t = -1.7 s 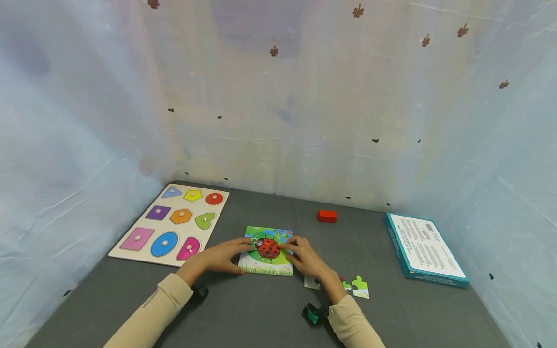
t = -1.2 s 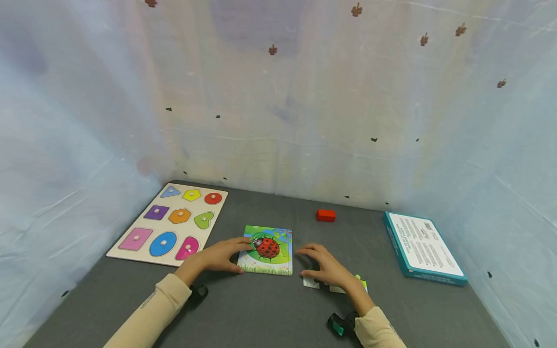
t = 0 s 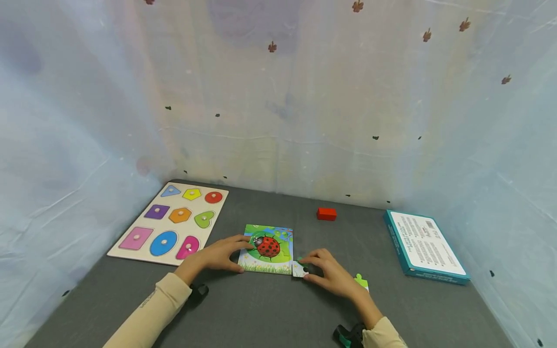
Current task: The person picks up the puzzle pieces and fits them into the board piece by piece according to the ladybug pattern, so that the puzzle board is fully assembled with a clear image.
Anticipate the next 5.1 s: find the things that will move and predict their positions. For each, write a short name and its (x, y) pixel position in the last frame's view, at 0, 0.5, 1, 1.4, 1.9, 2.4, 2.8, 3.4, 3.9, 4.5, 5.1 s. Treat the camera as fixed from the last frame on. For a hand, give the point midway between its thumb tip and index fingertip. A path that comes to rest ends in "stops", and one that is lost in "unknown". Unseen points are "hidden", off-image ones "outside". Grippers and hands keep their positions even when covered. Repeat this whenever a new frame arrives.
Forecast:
white and green corner jigsaw piece: (300, 269) (268, 261) (250, 260) stops
green jigsaw piece with red patch: (340, 286) (340, 286) (340, 286) (340, 286) (340, 286) (340, 286) (340, 286) (340, 286) (340, 286) (340, 283) (317, 271)
right hand: (298, 272) (266, 264) (249, 263) (247, 262) (247, 262) (251, 261) (271, 257) (307, 262) (330, 270) (334, 283) (313, 272)

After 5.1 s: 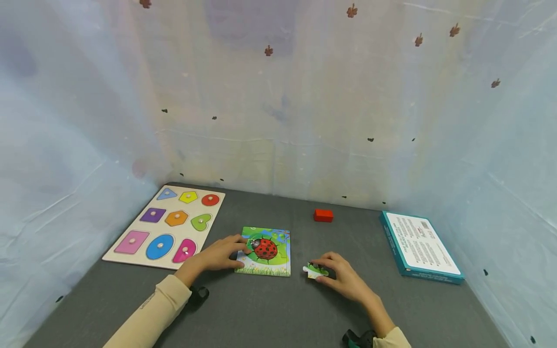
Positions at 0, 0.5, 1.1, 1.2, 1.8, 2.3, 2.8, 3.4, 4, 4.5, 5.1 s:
green jigsaw piece with red patch: (315, 271) (278, 260) (261, 262) (260, 262) (261, 262) stops
left hand: (242, 262) (243, 262) (243, 261) (244, 261) (247, 266) (248, 265) (249, 265) (251, 267) stops
right hand: (310, 273) (275, 264) (257, 265) (256, 264) (256, 265) (257, 265) (257, 265) (257, 265) (269, 263) (318, 266) (356, 284)

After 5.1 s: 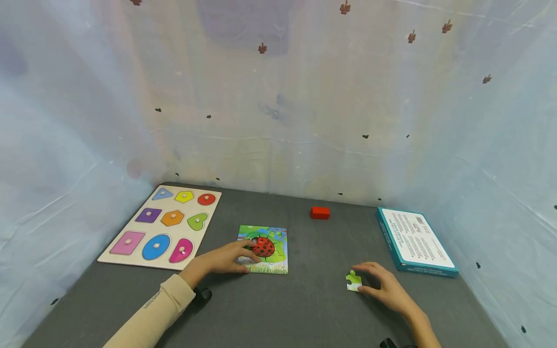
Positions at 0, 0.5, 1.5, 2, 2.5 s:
lime and white corner jigsaw piece: (354, 281) (354, 281) (289, 257) (278, 260) (278, 261)
right hand: (352, 280) (351, 285) (287, 264) (274, 265) (273, 266)

